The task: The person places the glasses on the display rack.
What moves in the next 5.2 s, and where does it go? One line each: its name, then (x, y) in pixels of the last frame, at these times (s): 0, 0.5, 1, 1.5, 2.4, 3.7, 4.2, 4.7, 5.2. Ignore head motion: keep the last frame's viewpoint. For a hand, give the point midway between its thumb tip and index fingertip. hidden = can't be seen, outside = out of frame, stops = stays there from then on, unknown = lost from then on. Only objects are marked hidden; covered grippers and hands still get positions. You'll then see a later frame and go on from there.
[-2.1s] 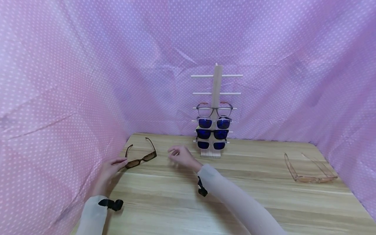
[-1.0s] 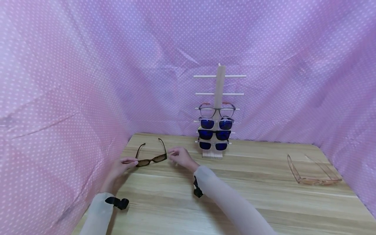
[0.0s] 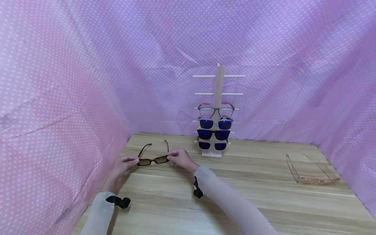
brown tortoiseshell sunglasses: (153, 160) (152, 157) (152, 151) (154, 143) (165, 135) (212, 128) (214, 113) (219, 102) (219, 96)
left hand: (136, 161) (136, 158) (134, 152) (133, 145) (142, 136) (187, 125) (191, 110) (196, 100) (197, 93)
right hand: (164, 158) (164, 155) (165, 148) (168, 139) (187, 134) (234, 128) (236, 110) (241, 97) (239, 91)

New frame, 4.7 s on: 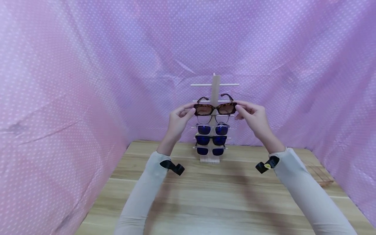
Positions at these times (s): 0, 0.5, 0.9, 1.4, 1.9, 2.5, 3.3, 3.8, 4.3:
brown tortoiseshell sunglasses: (215, 108) (215, 103) (214, 102) (215, 100) stops
left hand: (194, 106) (195, 101) (194, 98) (195, 98) (195, 99) (195, 99) (193, 103) (214, 118) (243, 146)
right hand: (235, 104) (234, 99) (233, 97) (235, 96) (234, 96) (234, 96) (240, 100) (256, 119) (279, 136)

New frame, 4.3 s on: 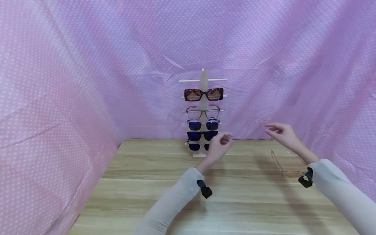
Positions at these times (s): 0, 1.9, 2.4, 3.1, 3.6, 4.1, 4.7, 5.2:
clear peach-framed glasses: (297, 174) hidden hidden (277, 170) (267, 169) (264, 167) (259, 158) (257, 147)
left hand: (233, 140) (255, 169) (256, 170) (258, 171) (258, 170) (255, 171) (251, 159) (249, 147)

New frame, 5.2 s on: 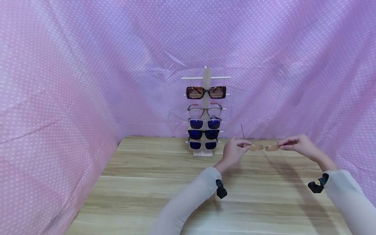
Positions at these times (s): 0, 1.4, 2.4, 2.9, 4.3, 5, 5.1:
clear peach-framed glasses: (264, 148) (256, 115) (216, 91) (209, 85) (206, 79) stops
left hand: (251, 147) (241, 110) (194, 87) (185, 82) (182, 78) (184, 76) (184, 76)
right hand: (281, 148) (275, 115) (239, 87) (231, 81) (226, 73) stops

